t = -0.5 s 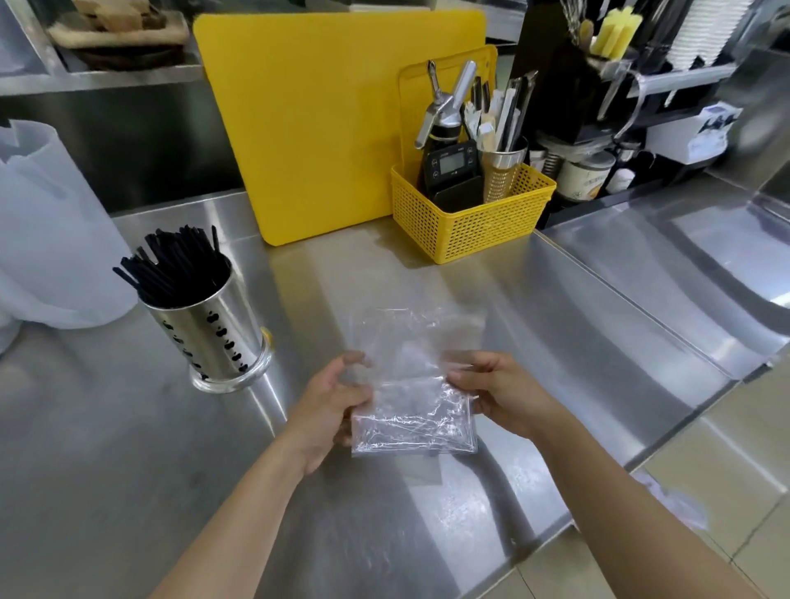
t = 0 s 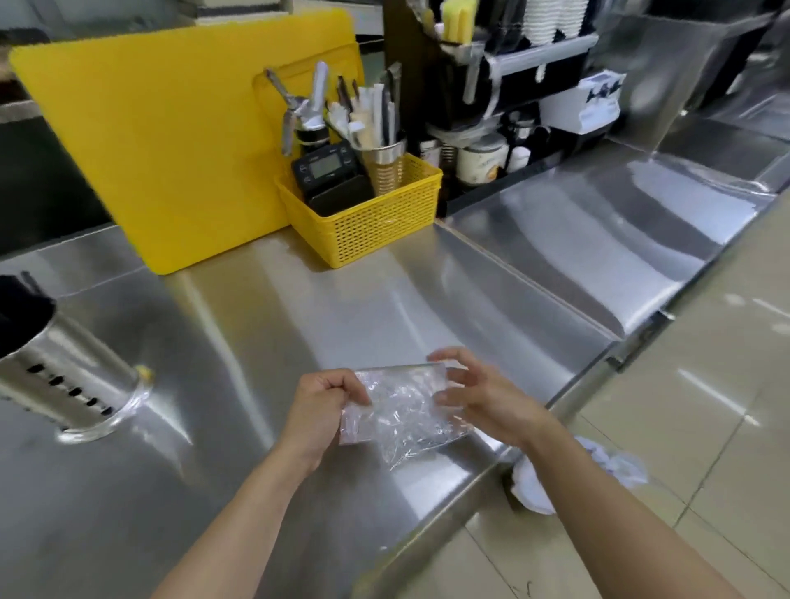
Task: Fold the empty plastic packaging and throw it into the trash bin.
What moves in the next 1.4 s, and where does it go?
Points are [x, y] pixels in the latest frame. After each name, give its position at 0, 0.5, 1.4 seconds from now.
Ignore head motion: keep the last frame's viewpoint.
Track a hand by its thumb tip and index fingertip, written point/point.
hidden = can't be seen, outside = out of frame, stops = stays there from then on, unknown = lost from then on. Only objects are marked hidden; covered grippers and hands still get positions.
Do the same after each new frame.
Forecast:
clear plastic packaging: [402, 410] [685, 402] [590, 446]
left hand: [345, 402]/[369, 404] [664, 409]/[670, 391] [576, 454]/[582, 447]
right hand: [436, 404]/[427, 367] [702, 412]/[708, 405] [604, 447]/[606, 442]

